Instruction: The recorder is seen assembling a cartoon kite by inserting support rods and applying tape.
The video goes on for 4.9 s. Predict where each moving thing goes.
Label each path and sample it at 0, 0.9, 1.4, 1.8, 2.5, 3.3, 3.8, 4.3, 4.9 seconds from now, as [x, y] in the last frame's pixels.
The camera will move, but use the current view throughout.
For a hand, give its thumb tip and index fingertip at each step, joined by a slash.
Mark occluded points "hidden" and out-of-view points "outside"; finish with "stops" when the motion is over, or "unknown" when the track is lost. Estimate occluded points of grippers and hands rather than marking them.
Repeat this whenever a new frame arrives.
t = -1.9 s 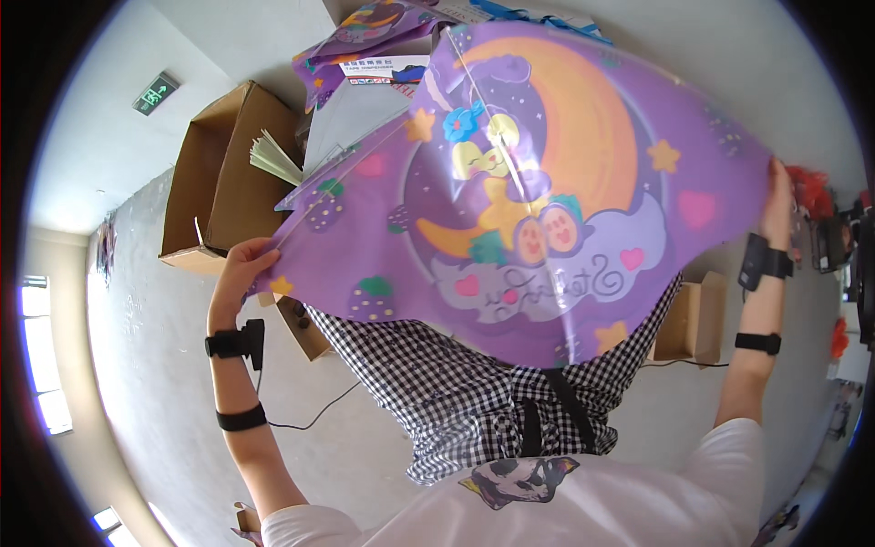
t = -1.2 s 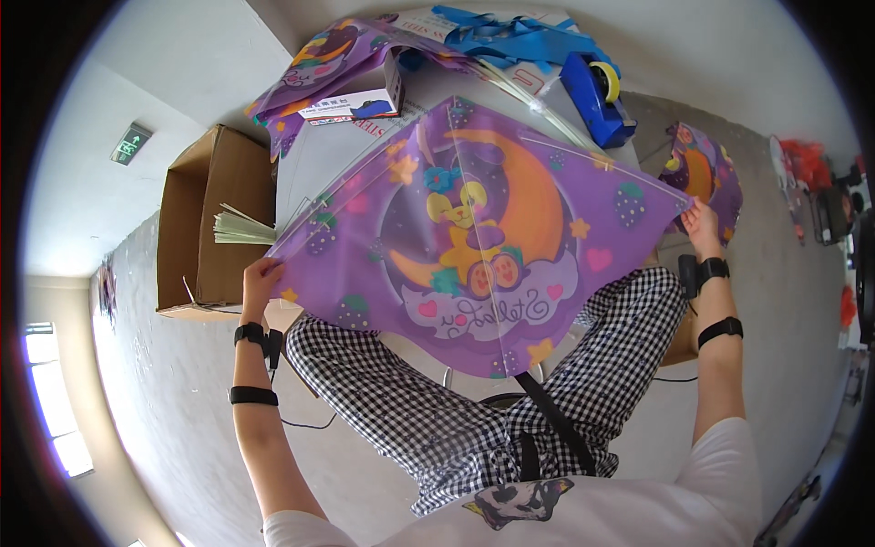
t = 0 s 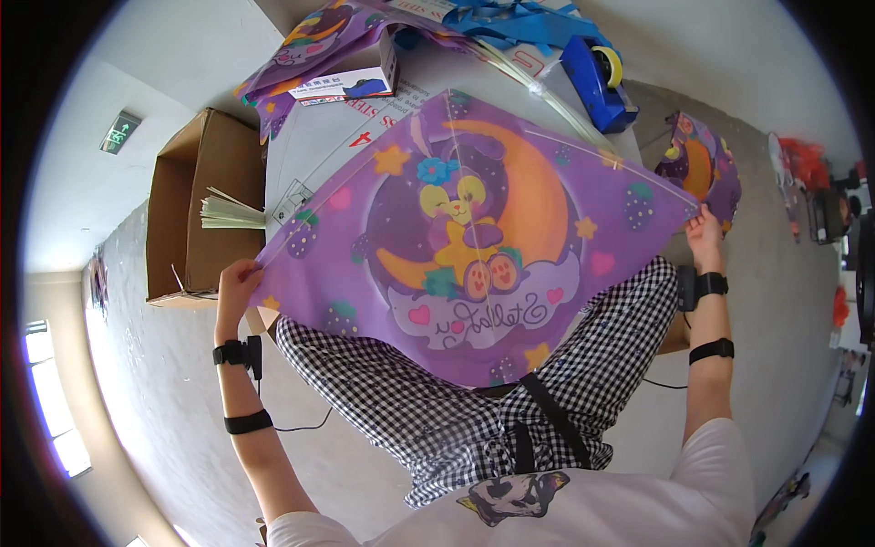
purple cartoon kite: [317, 38] [317, 38] [317, 38] [317, 38] [298, 39] [309, 42] outside [407, 197] [423, 213]
left hand: [259, 274]/[259, 267] [292, 244]/[280, 220] [400, 244]/[377, 208] [362, 210]/[347, 191] [365, 208]/[354, 190] [367, 210]/[358, 193] [356, 209]/[348, 190] [381, 261]/[339, 217] [470, 240]/[473, 204]
right hand: [703, 203]/[696, 202] [677, 198]/[687, 189] [498, 221]/[503, 190] [349, 45]/[356, 47] [288, 22]/[295, 18] [286, 94]/[289, 69] unknown

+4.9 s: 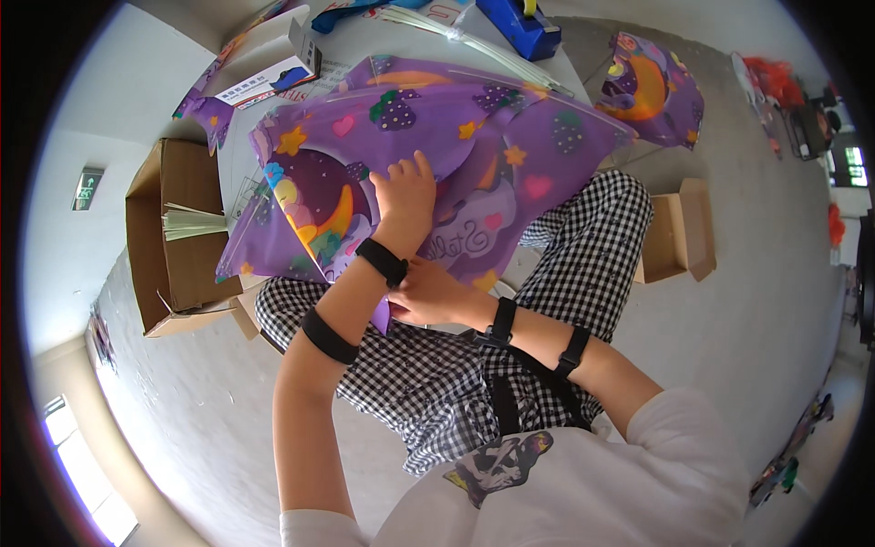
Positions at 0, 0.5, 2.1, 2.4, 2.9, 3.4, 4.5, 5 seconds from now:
purple cartoon kite: [362, 178] [355, 177] [406, 188] [415, 179] [409, 183] [415, 181] [409, 182] [408, 181]
left hand: [415, 193]/[410, 157] [285, 180]/[284, 170] [285, 281]/[282, 277] [270, 272]/[287, 261] [249, 279]/[246, 269] [244, 267]/[244, 263] [239, 256]/[222, 256] [324, 205]/[290, 182]
right hand: [397, 311]/[388, 295] [521, 132]/[532, 128] [577, 94]/[578, 80] [576, 100]/[575, 86] [575, 101]/[571, 89] [579, 99]/[578, 88] [550, 78]/[549, 61] [455, 113]/[453, 79]

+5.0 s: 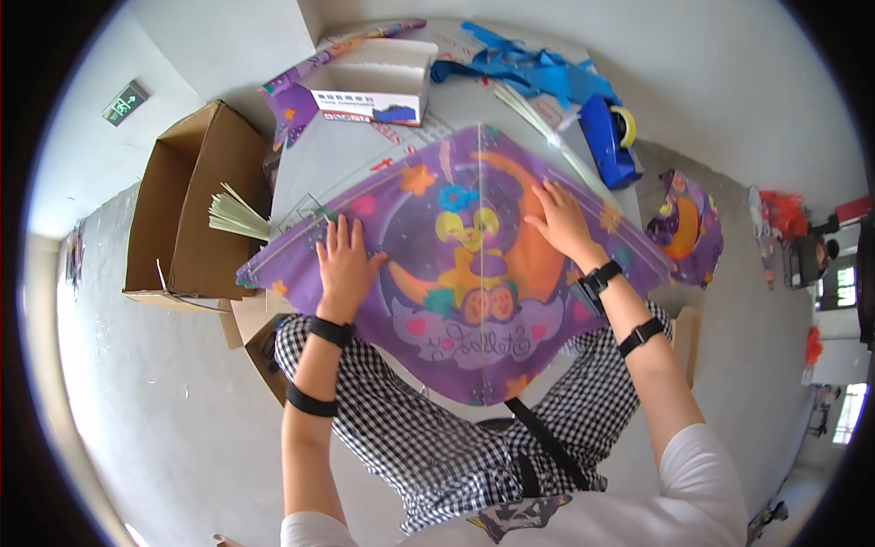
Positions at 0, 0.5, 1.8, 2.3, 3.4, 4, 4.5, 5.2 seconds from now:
purple cartoon kite: [479, 267] [447, 272] [447, 272] [447, 272] hidden hidden hidden hidden
purple cartoon kite: [294, 98] [294, 98] [512, 240] [564, 261] [470, 264] [480, 267] [481, 273] [483, 275]
left hand: [381, 256]/[354, 220] [391, 225]/[379, 197] [372, 256]/[364, 230] [504, 337]/[518, 313] [233, 266]/[228, 263] [243, 264]/[238, 262] [441, 341]/[442, 292] [464, 390]/[460, 344]
right hand: [527, 215]/[535, 183] [299, 84]/[308, 61] [588, 321]/[597, 316] [517, 316]/[526, 283] [665, 258]/[660, 252] [667, 261]/[665, 259] [613, 286]/[612, 287] [596, 281]/[589, 276]

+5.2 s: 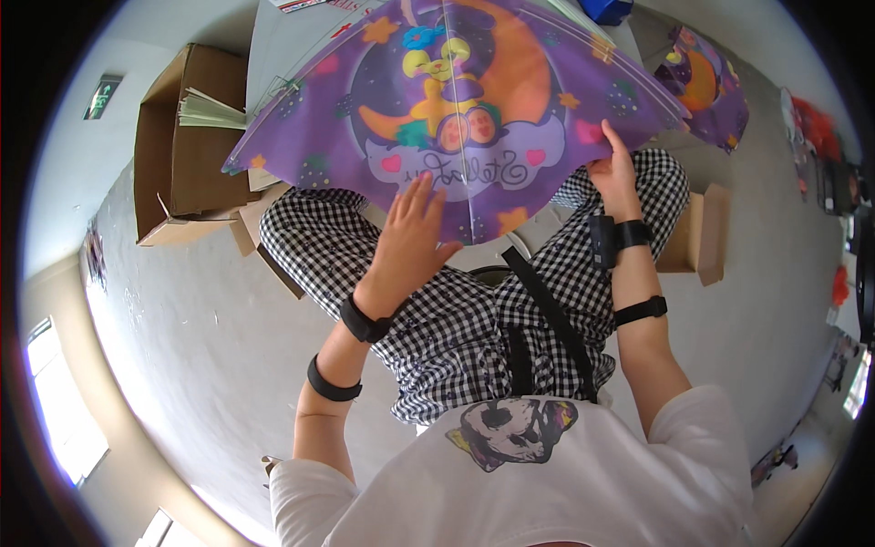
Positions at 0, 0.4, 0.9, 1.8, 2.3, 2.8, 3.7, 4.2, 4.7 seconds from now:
purple cartoon kite: [458, 107] [464, 99] [443, 66] outside [429, 75] [454, 66] [431, 76] [440, 65] [457, 67]
left hand: [452, 238]/[440, 183] [570, 179]/[559, 109] [529, 77]/[519, 67] unknown
right hand: [604, 123]/[597, 120] [606, 98]/[602, 92] [531, 74]/[545, 47] [595, 87]/[549, 62] [590, 108]/[589, 101] [637, 107]/[632, 100] [618, 102]/[614, 95] [630, 87]/[629, 80] [627, 95]/[632, 88]

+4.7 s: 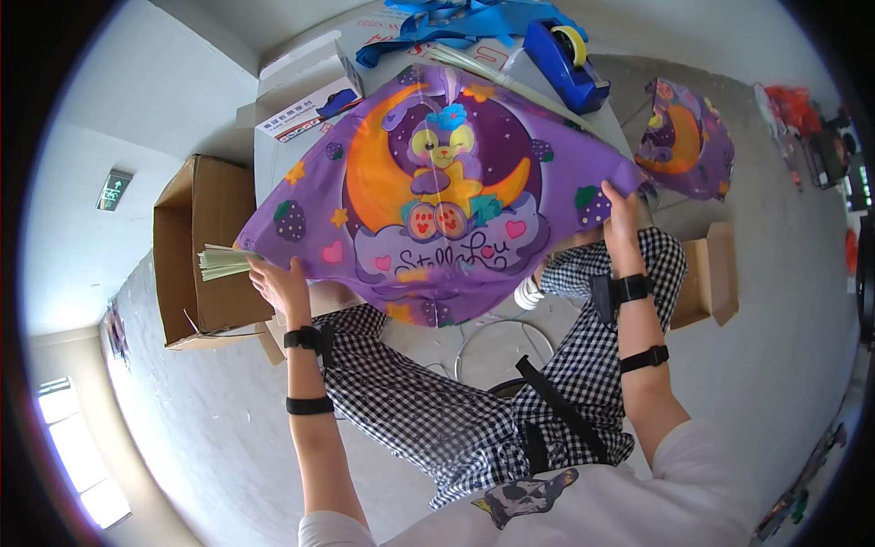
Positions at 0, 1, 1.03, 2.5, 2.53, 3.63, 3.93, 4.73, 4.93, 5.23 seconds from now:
purple cartoon kite: [440, 194] [418, 197] [416, 197] [431, 194] [431, 195] [432, 191] [421, 191] [406, 189] stops
left hand: [289, 259]/[254, 254] [436, 327]/[438, 261] [432, 328]/[435, 263] [429, 307]/[428, 261] [429, 307]/[428, 261] [448, 301]/[460, 271] [407, 298]/[428, 268] [420, 347]/[419, 292] [532, 295]/[517, 229] [405, 50]/[399, 42]
right hand: [600, 180]/[604, 167] [617, 152]/[617, 153] [617, 148]/[617, 149] [462, 261]/[446, 235] [462, 261]/[446, 235] [498, 253]/[493, 247] [490, 249]/[481, 241] [554, 234]/[561, 262] [552, 201]/[553, 219] [492, 171]/[493, 183]

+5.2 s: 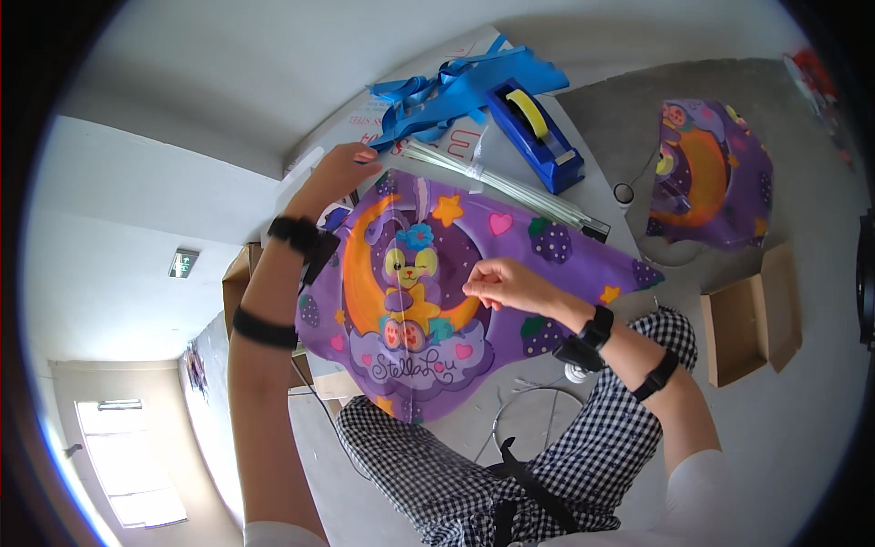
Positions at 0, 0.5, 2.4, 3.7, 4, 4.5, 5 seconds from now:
blue ribbon strip: [383, 137] [378, 127] outside [566, 531] [616, 496] [642, 426] [563, 434]
left hand: [375, 167]/[372, 156] [374, 119]/[373, 112] outside [557, 530]/[554, 523] [608, 502]/[599, 504] [620, 411]/[625, 409] [533, 419]/[543, 419]
right hand: [466, 289]/[474, 296] [503, 293]/[507, 300] outside outside/[581, 530] [610, 515]/[608, 504] [642, 436]/[634, 432] [569, 442]/[569, 438]

